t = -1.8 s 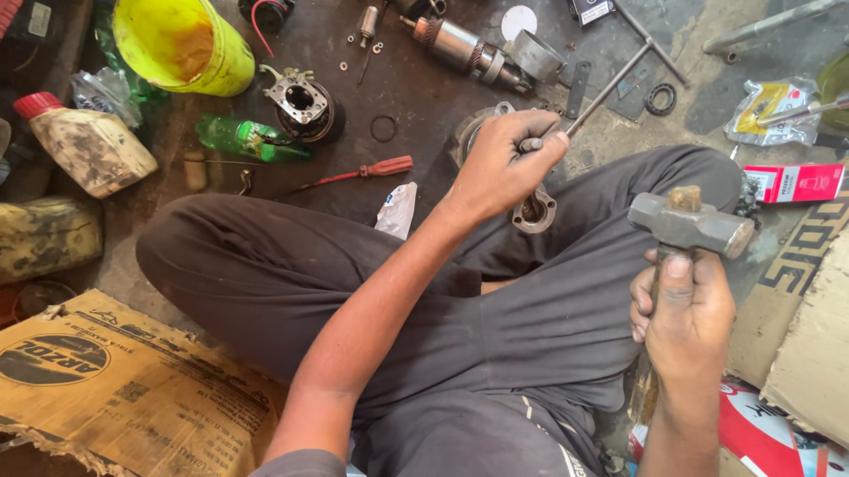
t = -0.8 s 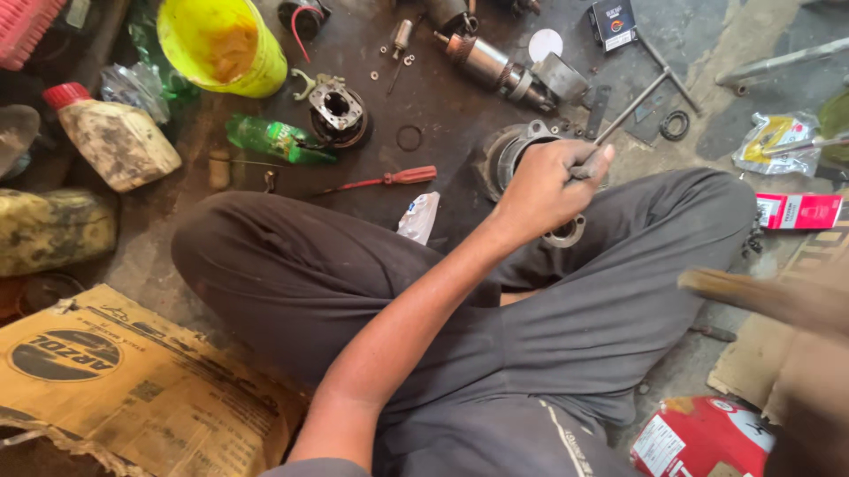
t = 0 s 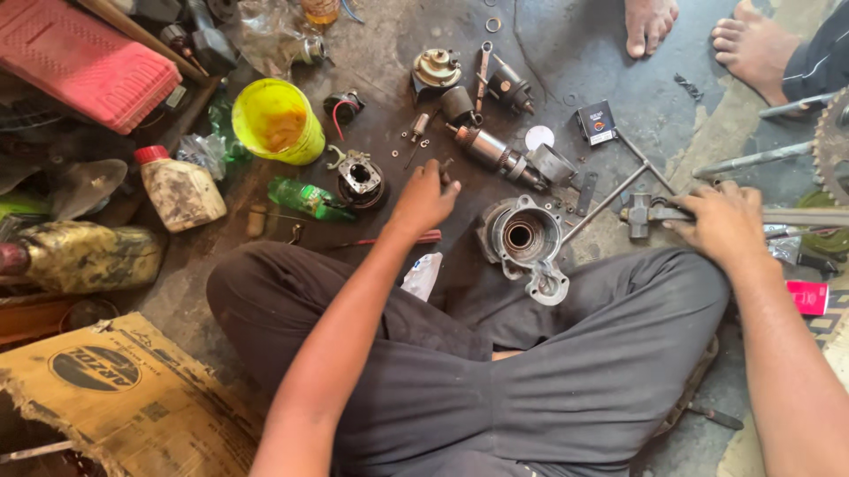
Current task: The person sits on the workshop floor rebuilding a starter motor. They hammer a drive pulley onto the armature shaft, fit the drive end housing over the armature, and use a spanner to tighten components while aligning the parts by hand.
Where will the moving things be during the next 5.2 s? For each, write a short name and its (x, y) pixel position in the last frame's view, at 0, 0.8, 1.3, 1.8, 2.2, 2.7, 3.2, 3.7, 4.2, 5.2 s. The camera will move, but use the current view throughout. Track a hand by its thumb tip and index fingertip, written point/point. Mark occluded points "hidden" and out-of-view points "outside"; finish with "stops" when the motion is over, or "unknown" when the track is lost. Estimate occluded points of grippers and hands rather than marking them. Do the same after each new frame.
hammer with wooden handle: (650, 215) (674, 241) stops
engine valve used as a punch: (444, 172) (452, 207) stops
starter armature with drive pinion: (494, 152) (494, 152) (501, 126) (499, 198) (522, 216) (512, 220) (444, 171) (383, 263) (295, 228) (311, 192)
left hand: (470, 177)/(448, 165) (389, 326)/(400, 297) (444, 228)/(446, 207) (520, 157)/(539, 151) (542, 195)/(560, 186) (535, 195)/(551, 186) (503, 187)/(490, 162) (406, 304)/(409, 247) (340, 258)/(343, 226) (337, 166)/(361, 142)
right hand: (656, 223)/(665, 194) (535, 165)/(544, 136) (482, 143)/(495, 102) (619, 205)/(615, 182) (576, 265)/(520, 281) (555, 281)/(531, 274) (557, 217)/(558, 194) (281, 119)/(301, 119) (271, 131)/(305, 136) (587, 115)/(538, 122)

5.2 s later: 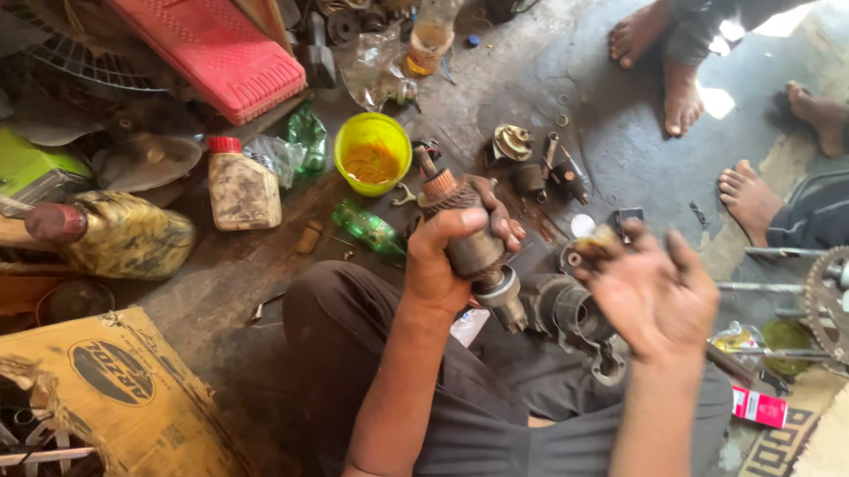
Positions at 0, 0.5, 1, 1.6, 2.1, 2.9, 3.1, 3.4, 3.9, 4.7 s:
starter armature with drive pinion: (467, 241) (295, 251) (334, 213) (429, 214) (525, 269) (545, 284) (546, 281) (554, 293) (568, 308) (581, 313)
left hand: (468, 218)/(487, 199) (263, 242)/(299, 211) (315, 194)/(335, 176) (445, 199)/(446, 169) (529, 256)/(543, 234) (544, 266)/(566, 250) (540, 258)/(568, 250) (539, 264)/(576, 268) (540, 278)/(578, 283) (585, 296)/(609, 288)
right hand: (675, 227)/(627, 221) (405, 144)/(404, 135) (428, 161)/(427, 151) (611, 260)/(567, 228) (693, 405)/(660, 311) (572, 409)/(638, 319) (554, 401)/(617, 338) (581, 389)/(621, 367) (584, 396)/(629, 361) (599, 454)/(583, 408)

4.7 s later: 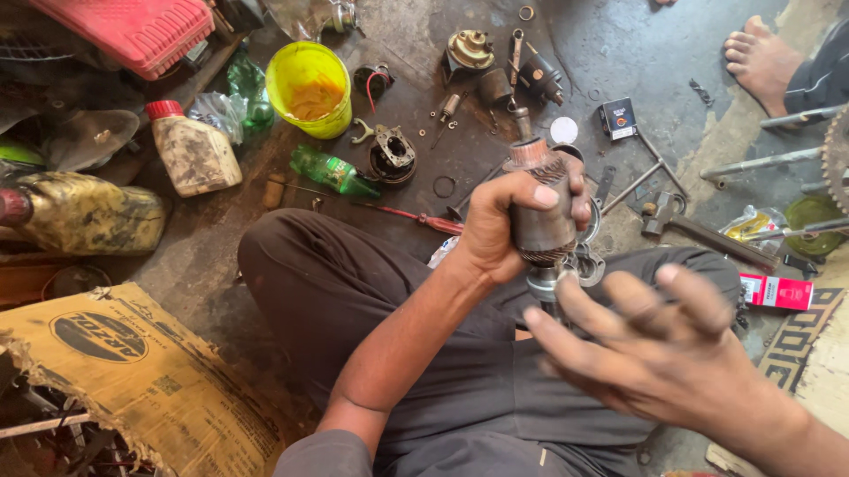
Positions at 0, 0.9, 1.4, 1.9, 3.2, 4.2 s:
starter armature with drive pinion: (541, 212) (539, 212) (545, 217) (531, 215) (574, 205) (553, 243)
left hand: (541, 193)/(570, 181) (532, 194)/(563, 183) (538, 199)/(569, 194) (514, 192)/(551, 190) (593, 198)/(568, 169) (567, 217)/(592, 196)
right hand: (573, 350)/(547, 306) (592, 332)/(654, 254) (556, 326)/(578, 288) (610, 319)/(651, 256) (568, 284)/(639, 253) (593, 362)/(660, 313)

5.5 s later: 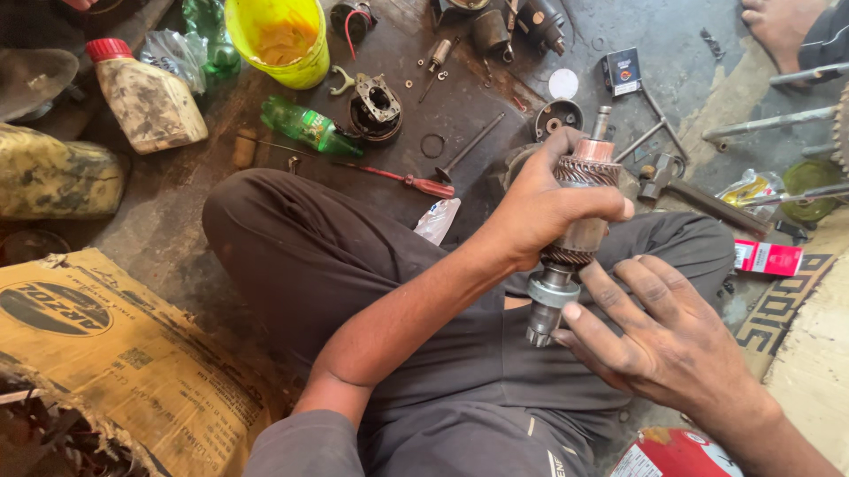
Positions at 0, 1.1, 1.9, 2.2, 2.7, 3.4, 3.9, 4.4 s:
left hand: (622, 204)/(604, 157) (620, 186)/(581, 139) (613, 180)/(594, 145) (615, 184)/(586, 134) (607, 191)/(593, 143) (607, 200)/(603, 144) (594, 196)/(592, 140) (581, 215)/(583, 163)
right hand: (571, 336)/(574, 306) (543, 316)/(615, 294) (578, 322)/(663, 275) (563, 310)/(584, 276) (591, 324)/(621, 285) (577, 327)/(646, 268) (573, 340)/(642, 303) (550, 292)/(581, 263)

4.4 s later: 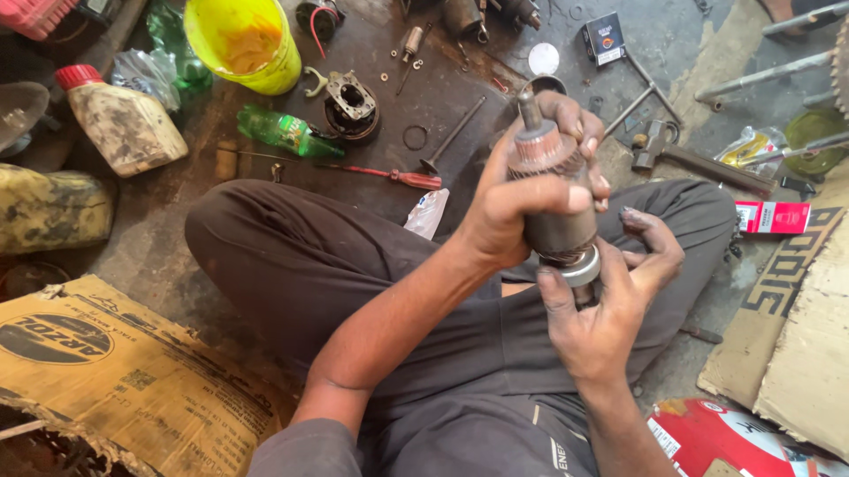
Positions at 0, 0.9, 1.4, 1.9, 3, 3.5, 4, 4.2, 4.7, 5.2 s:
starter armature with drive pinion: (554, 205) (530, 203) (529, 196) (504, 211) (478, 189) (510, 161) (524, 156) (557, 170) (530, 146) (536, 162)
grey cleaning rag: hidden hidden hidden hidden hidden hidden (848, 230) (536, 164) (492, 228) (576, 175)
left hand: (566, 194)/(563, 140) (545, 189)/(549, 136) (538, 182)/(538, 129) (533, 201)/(537, 144) (464, 127)/(480, 115) (456, 102)/(500, 111) (470, 112)/(485, 115) (483, 116)/(507, 123) (468, 102)/(482, 109) (504, 123)/(499, 130)
right hand: (545, 275)/(576, 243) (563, 286)/(536, 249) (529, 275)/(551, 232) (542, 297)/(518, 271) (732, 224)/(730, 227) (709, 204)/(709, 194) (820, 267)/outside (538, 255)/(535, 206) (557, 281)/(565, 255) (555, 224)/(566, 196)

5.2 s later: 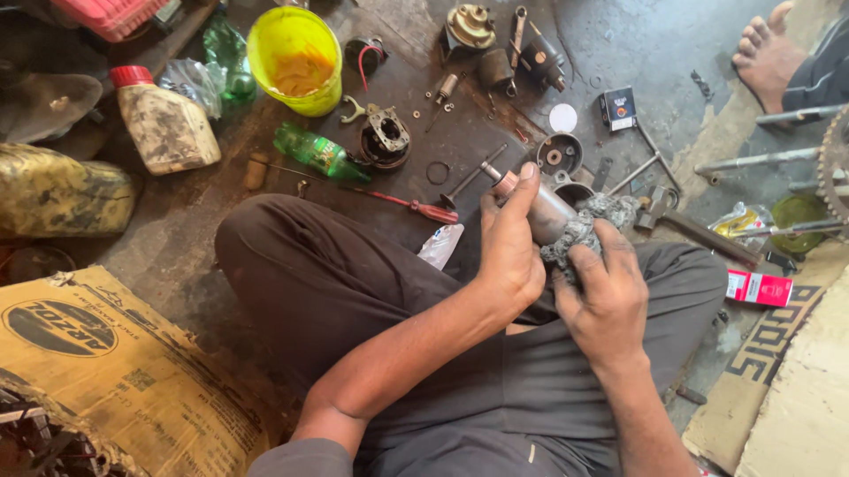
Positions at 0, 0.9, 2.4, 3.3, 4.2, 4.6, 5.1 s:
starter armature with drive pinion: (544, 209) (573, 251) (595, 213) stops
grey cleaning rag: (586, 228) (739, 279) (734, 304) (734, 304) hidden hidden hidden
small metal solenoid plunger: (446, 87) (446, 87) (446, 87) (455, 107) (472, 221) (483, 235) (483, 235)
left hand: (526, 172)/(518, 177) (567, 188)/(583, 196) (552, 254)/(555, 188) (440, 100)/(440, 97) (453, 257)/(453, 243) (451, 202)/(453, 188) (388, 96)/(388, 98)
right hand: (562, 271)/(576, 246) (774, 290)/(782, 301) (583, 245)/(589, 232) (557, 263)/(562, 230) (557, 117)/(582, 74) (546, 114)/(579, 57) (685, 281)/(701, 271)

